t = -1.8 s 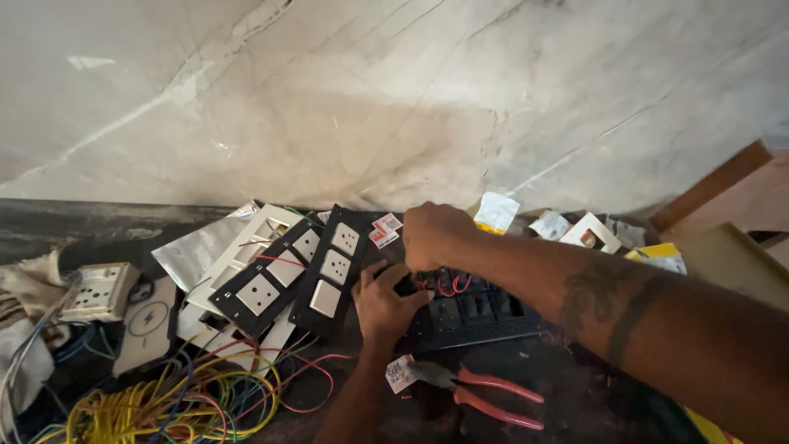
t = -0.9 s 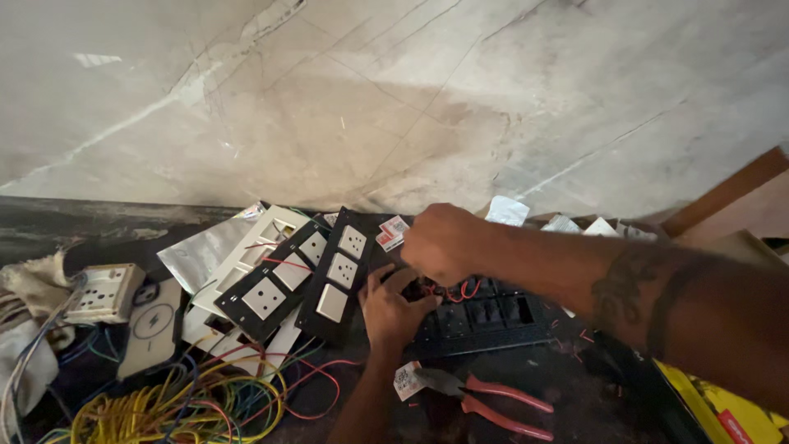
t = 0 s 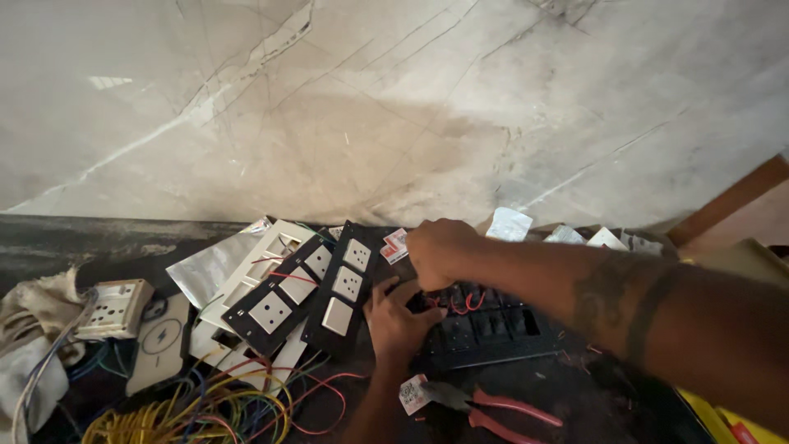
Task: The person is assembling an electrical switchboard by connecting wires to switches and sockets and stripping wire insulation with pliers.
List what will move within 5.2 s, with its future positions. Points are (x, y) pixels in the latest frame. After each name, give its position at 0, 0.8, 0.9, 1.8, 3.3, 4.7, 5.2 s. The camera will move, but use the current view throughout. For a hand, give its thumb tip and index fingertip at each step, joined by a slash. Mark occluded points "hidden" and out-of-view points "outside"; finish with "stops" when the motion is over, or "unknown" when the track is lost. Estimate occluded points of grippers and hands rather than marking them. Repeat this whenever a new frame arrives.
red-handled pliers: (486, 408) (486, 408) (486, 408) (486, 408) (486, 408) (413, 348) (410, 338)
yellow screwdriver: (431, 284) (433, 286) (433, 286) (543, 379) stops
black switchboard panel: (487, 326) (487, 333) (486, 331) (471, 322) (481, 323) stops
long red wire: (341, 376) (341, 376) (341, 376) (323, 373) (318, 339) (316, 330) (315, 330)
left hand: (443, 314)/(420, 284) (444, 317)/(419, 284) (442, 317)/(420, 285) (405, 342)/(401, 343) (401, 299)/(399, 295) (399, 286)/(395, 285) (398, 290)/(392, 289)
right hand: (432, 277)/(431, 265) (435, 279)/(436, 267) (440, 277)/(442, 267) (445, 333)/(435, 312) (447, 358)/(447, 334) (405, 378)/(391, 377) (395, 360)/(390, 364)

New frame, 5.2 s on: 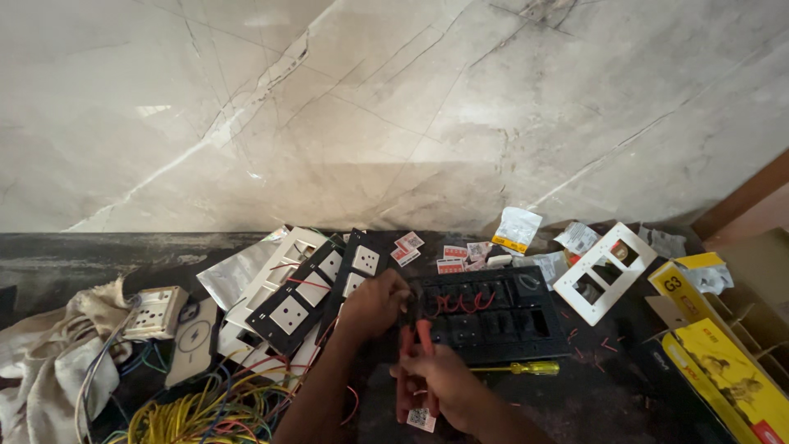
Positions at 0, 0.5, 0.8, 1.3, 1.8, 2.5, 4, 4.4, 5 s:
red-handled pliers: (414, 335) (418, 333) (421, 330) (422, 338) (420, 338) (423, 337) (444, 327) (444, 327) (457, 326)
long red wire: (329, 331) (328, 331) (328, 331) (327, 333) (324, 341) (312, 358) (335, 363) (336, 364) (336, 357)
left hand: (406, 291)/(400, 291) (406, 291)/(400, 289) (406, 290)/(399, 286) (404, 290)/(399, 290) (405, 289)/(399, 290) (405, 291)/(400, 292) (415, 288)/(408, 285) (414, 292)/(408, 290) (443, 315)/(410, 318)
right hand: (404, 357)/(400, 362) (403, 352)/(402, 357) (407, 338)/(401, 360) (416, 347)/(402, 356) (417, 345)/(398, 356) (422, 344)/(403, 358) (435, 353)/(435, 359) (436, 349)/(442, 360) (456, 348)/(468, 354)

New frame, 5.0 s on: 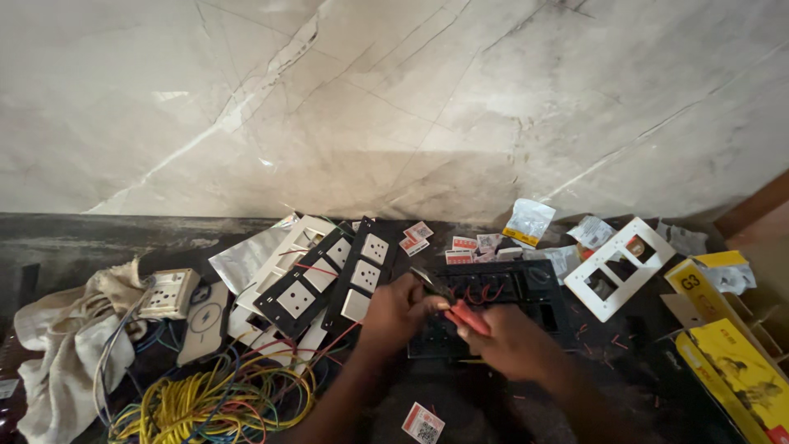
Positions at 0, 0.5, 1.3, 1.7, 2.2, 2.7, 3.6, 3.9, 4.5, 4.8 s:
red-handled pliers: (459, 313) (452, 307) (477, 304) (487, 300) (486, 303) (486, 307) (484, 306) (487, 309) stops
long red wire: (338, 340) (343, 346) (354, 363) (362, 348) (359, 345) (362, 342) (370, 345) stops
left hand: (446, 302)/(412, 304) (422, 289)/(408, 300) (426, 282)/(424, 287) (445, 278)/(447, 285) (457, 286)/(456, 295) (454, 288)/(460, 289) (475, 295)/(446, 296) (465, 291)/(452, 290) stops
right hand: (459, 335)/(471, 341) (453, 328)/(466, 344) (470, 318)/(466, 328) (489, 325)/(495, 332) (488, 326)/(499, 333) (490, 329)/(503, 325) (492, 329)/(497, 332) (489, 333)/(499, 345) (487, 338)/(491, 343) (486, 338)/(491, 345)

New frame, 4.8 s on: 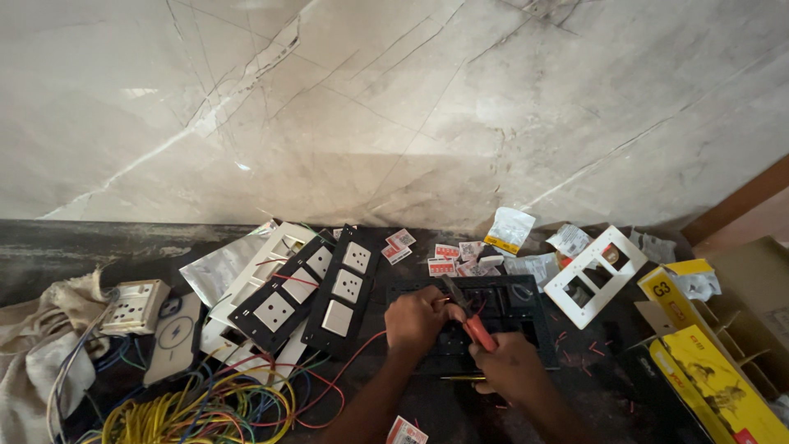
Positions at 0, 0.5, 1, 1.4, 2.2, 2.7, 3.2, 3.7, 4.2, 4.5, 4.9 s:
red-handled pliers: (473, 323) (458, 323) (466, 411) (454, 400) stops
yellow screwdriver: (471, 377) (471, 377) (471, 377) (482, 374) (434, 303) (446, 296) (456, 279) (472, 313) (439, 336) (472, 290) (443, 337)
black switchboard panel: (476, 323) (476, 295) (459, 311) stops
long red wire: (357, 353) (361, 361) (333, 399) (326, 411) (327, 355) (319, 359) (319, 360) (347, 363) stops
left hand: (445, 304)/(437, 306) (442, 291)/(425, 306) (400, 278)/(419, 294) (425, 285)/(434, 294) (427, 306)/(433, 311) (434, 311)/(439, 311) (432, 308)/(439, 303) (424, 317)/(438, 308) stops
right hand: (471, 348)/(476, 355) (455, 346)/(456, 359) (484, 437)/(498, 405) (468, 387)/(481, 365) (434, 310)/(433, 300) (443, 305)/(444, 297) (449, 298)/(447, 304) (456, 308)/(460, 313) (449, 321)/(445, 308) (455, 308)/(455, 318) (449, 317)/(451, 309)

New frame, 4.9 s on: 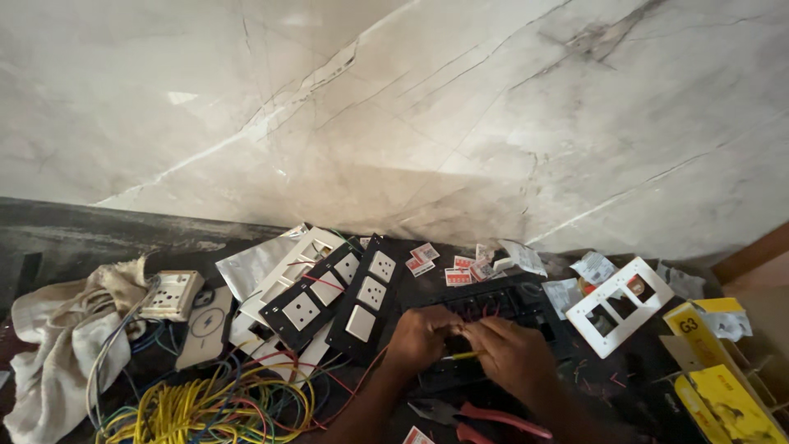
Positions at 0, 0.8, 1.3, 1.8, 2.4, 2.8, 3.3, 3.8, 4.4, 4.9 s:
yellow screwdriver: (469, 355) (464, 350) hidden hidden (478, 312) (461, 296) (462, 303) hidden hidden hidden
long red wire: (367, 371) (368, 372) (367, 373) (338, 387) (362, 389) (354, 400) (344, 379) (346, 368) (343, 359) (339, 355)
left hand: (448, 329)/(458, 324) (450, 323)/(455, 321) (451, 322)/(455, 323) (446, 324)/(455, 322) (427, 306)/(426, 301) (414, 322)/(411, 319) (414, 322)/(415, 318) (416, 319)/(406, 317) (411, 313)/(411, 313) (410, 310)/(402, 312)
right hand: (472, 336)/(474, 328) (466, 331)/(471, 322) (475, 321)/(475, 319) (468, 328)/(472, 329) (468, 328)/(479, 325) (469, 317)/(463, 294) (461, 315)/(462, 303) (428, 289)/(428, 289) (430, 291)/(424, 287) (425, 297)/(421, 281)

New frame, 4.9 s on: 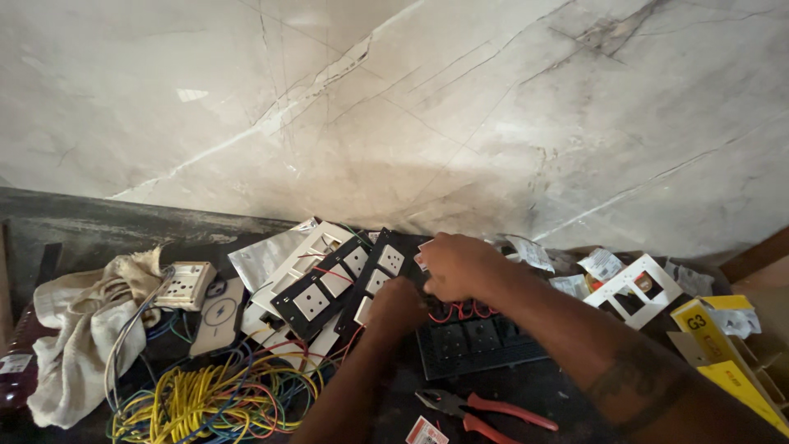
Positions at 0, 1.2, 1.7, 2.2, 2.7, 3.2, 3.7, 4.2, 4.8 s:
long red wire: (351, 343) (345, 351) (347, 351) (360, 352) (352, 361) (345, 358) (325, 361) stops
left hand: (419, 302)/(411, 304) (425, 307)/(417, 311) (427, 306)/(423, 305) (426, 305)/(411, 302) (429, 305)/(420, 306) (430, 304)/(420, 306) (433, 321)/(424, 273) (436, 315)/(434, 286) (436, 326)/(429, 286)
right hand: (436, 289)/(433, 274) (443, 282)/(442, 274) (438, 286)/(438, 271) (445, 288)/(436, 272) (434, 284)/(436, 272) (437, 283)/(432, 272) (423, 277)/(423, 271) (433, 296)/(439, 295) (437, 297)/(437, 290)

